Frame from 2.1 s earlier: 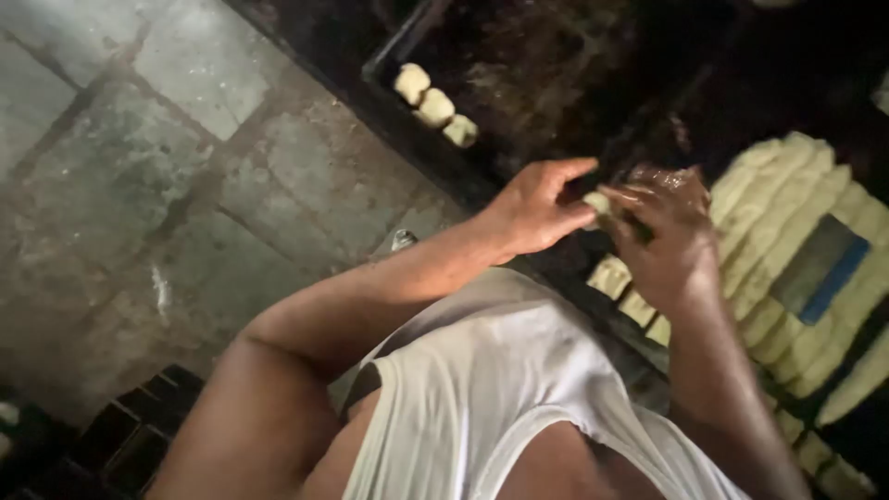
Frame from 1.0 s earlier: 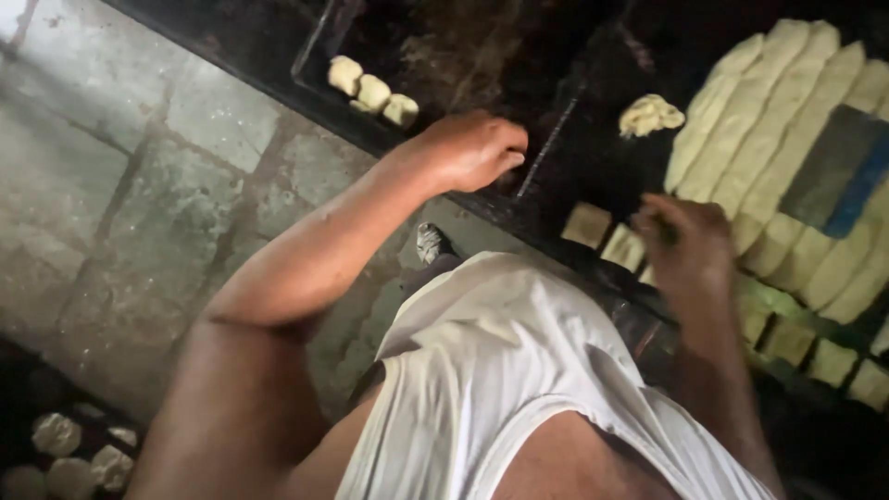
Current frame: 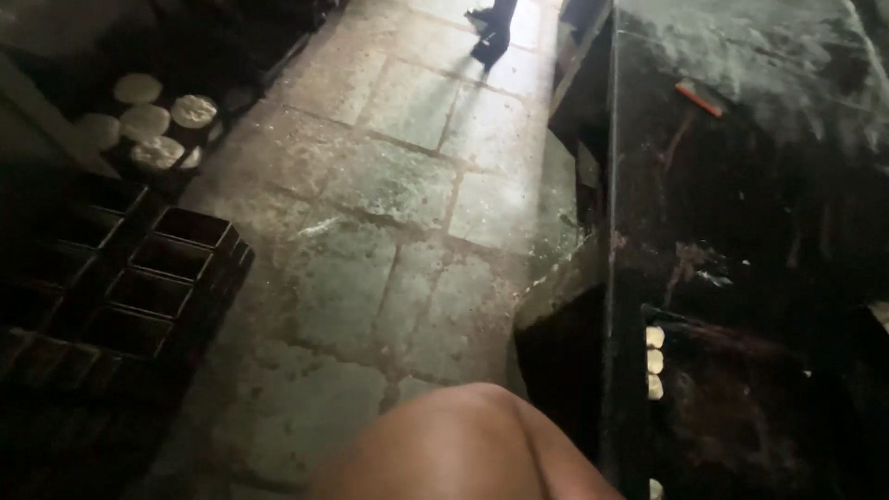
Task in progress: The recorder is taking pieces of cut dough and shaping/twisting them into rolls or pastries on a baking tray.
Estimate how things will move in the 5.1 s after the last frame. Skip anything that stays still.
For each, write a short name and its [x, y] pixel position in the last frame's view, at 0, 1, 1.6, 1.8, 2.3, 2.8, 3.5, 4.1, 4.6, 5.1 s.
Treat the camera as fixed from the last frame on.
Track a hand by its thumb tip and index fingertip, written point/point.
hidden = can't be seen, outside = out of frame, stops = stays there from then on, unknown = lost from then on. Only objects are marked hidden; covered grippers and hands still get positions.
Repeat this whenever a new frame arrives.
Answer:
cut dough square: [806, 498] outside outside outside [844, 486] outside outside [763, 453] [861, 474] [823, 444]
left hand: [769, 461]/[764, 452] outside outside outside [784, 472]/[764, 458] [839, 499]/[820, 469] [825, 480]/[817, 470] [841, 412]/[836, 380] [841, 369]/[847, 346] [768, 401]/[778, 410]
right hand: [742, 446]/[739, 435] [826, 494]/outside outside outside outside [818, 490]/[820, 481] outside [754, 451]/[753, 438] [827, 472]/[814, 459] [866, 487]/[851, 471]

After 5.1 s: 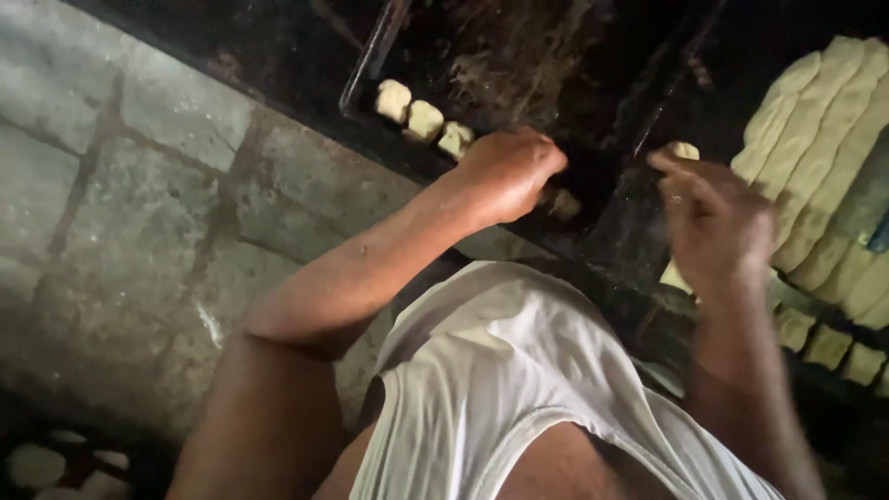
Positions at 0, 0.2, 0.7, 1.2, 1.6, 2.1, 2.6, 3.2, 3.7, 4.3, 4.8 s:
ragged dough scrap: [683, 151] [683, 151] [683, 151] [635, 192] [611, 213] [617, 147] [617, 147] [617, 147] [648, 161] [695, 183] [638, 153]
cut dough square: [563, 193] [544, 192] [488, 166] stops
cut dough square: [675, 276] [675, 276] [669, 266] [660, 92] [642, 125] [738, 228] [761, 247] [699, 226] [633, 103] [687, 143] [683, 187]
left hand: [535, 171]/[551, 170] [543, 188]/[551, 183] [646, 239]/[641, 194] [634, 94]/[621, 82] [614, 115]/[615, 104] [675, 218]/[675, 214] [681, 212]/[686, 206] [649, 214]/[666, 183] [620, 106]/[622, 72] [640, 153]/[647, 115] [648, 176]/[657, 155]
right hand: [672, 178]/[660, 168] [748, 217]/[742, 212] [653, 268]/[667, 264] [615, 144]/[615, 118] [615, 247]/[605, 222] [691, 216]/[699, 192] [698, 215]/[701, 207] [627, 264]/[671, 219] [598, 171]/[604, 155] [692, 184]/[691, 154] [673, 183]/[671, 186]

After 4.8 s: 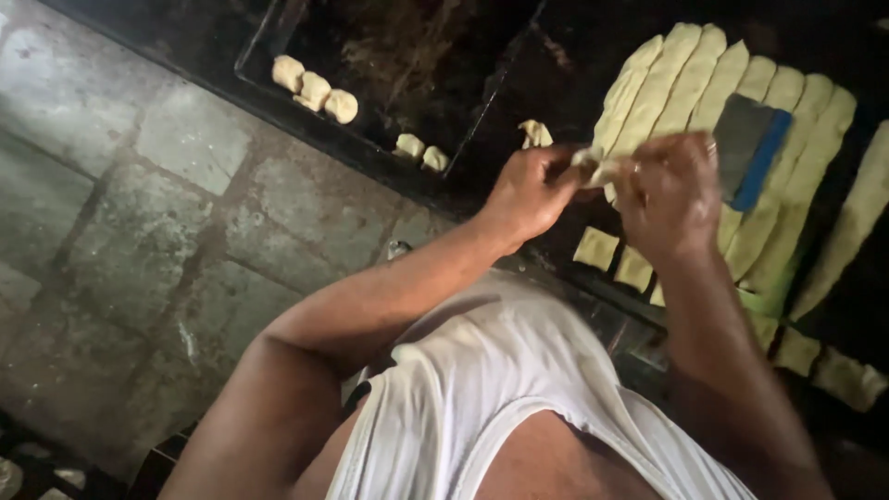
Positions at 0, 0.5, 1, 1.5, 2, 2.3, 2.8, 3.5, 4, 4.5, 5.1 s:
ragged dough scrap: [535, 133] [535, 133] [535, 133] [535, 133] [535, 133] [535, 133] [532, 189] hidden hidden hidden hidden
cut dough square: [593, 167] [552, 206] [503, 179] [454, 162] [406, 144] [378, 134] stops
cut dough square: [596, 249] [596, 249] [605, 262] [613, 274] [620, 285] [543, 215] [516, 153] [524, 189] [546, 198] [526, 187] [533, 203]
left hand: [585, 172]/[595, 155] [539, 134]/[539, 93] [377, 105]/[366, 79] [445, 186]/[448, 190] [466, 175]/[467, 150] [537, 223]/[542, 208] [499, 175]/[520, 156] [526, 178]/[527, 153] [548, 220]/[553, 179] [533, 192]/[548, 186] [477, 151]/[477, 89]
right hand: [612, 179]/[609, 182] [571, 211]/[577, 203] [558, 182]/[560, 173] [579, 174]/[582, 172] [631, 293]/[640, 286] [577, 219]/[575, 204] [534, 195]/[532, 181] [548, 228]/[554, 213] [558, 189]/[567, 177] [545, 232]/[552, 219] [562, 202]/[560, 195]

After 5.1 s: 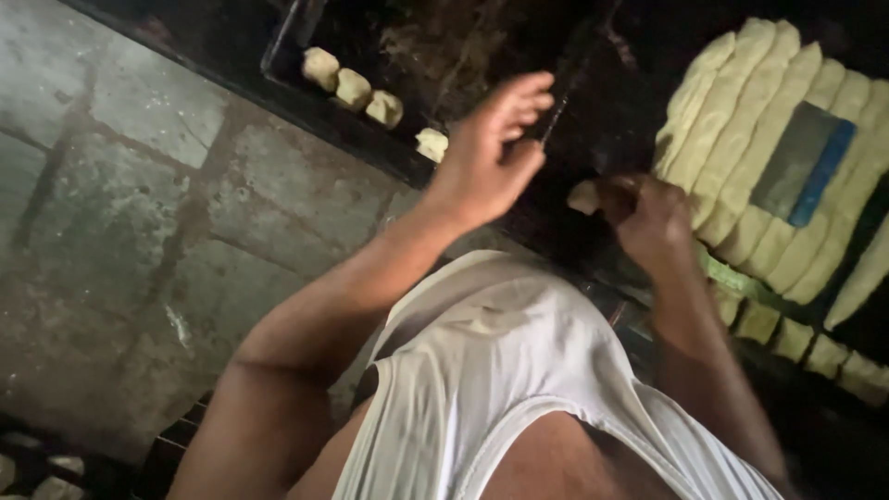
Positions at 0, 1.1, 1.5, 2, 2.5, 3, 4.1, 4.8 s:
cut dough square: [583, 197] [495, 175] [452, 148] [399, 113] stops
cut dough square: hidden hidden hidden hidden [691, 287] [614, 156] [635, 207] [642, 208]
left hand: [536, 143]/[545, 76] [434, 110]/[431, 72] [453, 117]/[457, 90] [450, 138]/[453, 142] [617, 235]/[631, 216] [601, 172]/[601, 162] [623, 187]/[634, 190] [632, 226]/[637, 204]
right hand: [607, 195]/[604, 187] [524, 178]/[517, 155] [518, 175]/[510, 152] [715, 194]/[716, 190] [687, 297]/[696, 289] [663, 178]/[670, 154] [617, 232]/[635, 214] [650, 208]/[666, 199]

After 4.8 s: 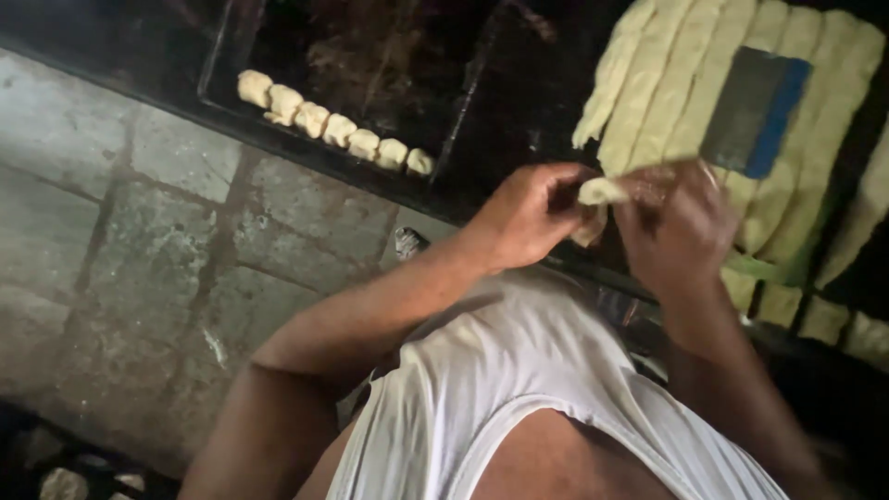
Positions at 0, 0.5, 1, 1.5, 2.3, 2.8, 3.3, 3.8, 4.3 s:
cut dough square: [597, 199] [555, 175] [502, 140] [510, 156] [461, 136] stops
cut dough square: hidden hidden hidden hidden [696, 279] [524, 123] [568, 163] [575, 186] [599, 178]
left hand: [598, 218]/[603, 195] [553, 188]/[550, 176] [482, 123]/[492, 98] [514, 146]/[516, 139] [511, 130]/[510, 104] [536, 135]/[540, 116] [574, 191]/[573, 167] [567, 162]/[578, 157] [588, 205]/[577, 157]
right hand: [616, 197]/[628, 185] [569, 173]/[559, 133] [552, 146]/[545, 133] [705, 195]/[706, 188] [704, 293]/[719, 282] [652, 150]/[650, 125] [594, 143]/[610, 127] [594, 210]/[601, 190] [615, 168]/[617, 149]

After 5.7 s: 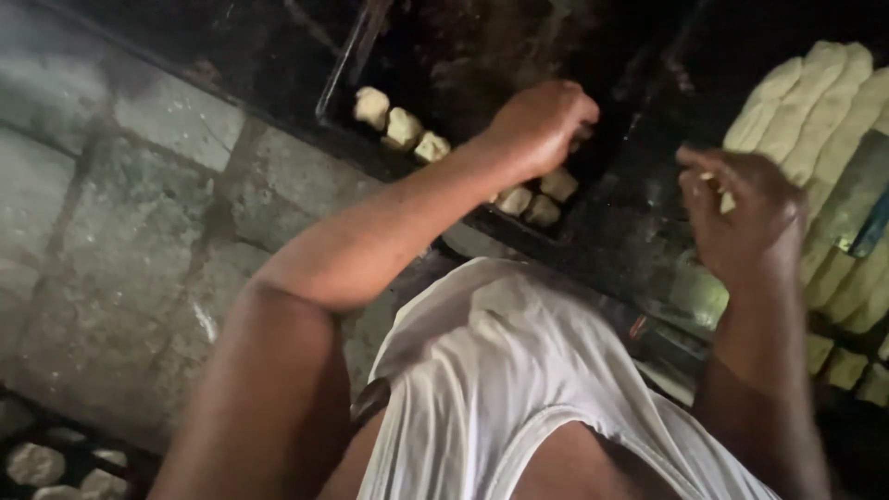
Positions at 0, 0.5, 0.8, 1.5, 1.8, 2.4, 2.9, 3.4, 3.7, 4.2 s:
cut dough square: [815, 353] [785, 331] [770, 321] [662, 226] [604, 157] [651, 218] [647, 229] [650, 227] [615, 225] [605, 199]
left hand: [574, 126]/[589, 109] [553, 137]/[561, 122] [561, 122]/[570, 99] [636, 226]/[643, 205] [603, 174]/[605, 121] [652, 249]/[644, 230] [633, 208]/[630, 189] [611, 240]/[600, 227] [591, 235]/[574, 226] [596, 209]/[609, 186]
right hand: [693, 164]/[691, 157] [790, 314]/[786, 316] [786, 331]/[799, 308] [680, 220]/[681, 214] [713, 164]/[708, 154] [650, 207]/[664, 183] [644, 252]/[656, 243] [744, 231]/[757, 225] [638, 214]/[643, 183] [602, 238]/[623, 223]

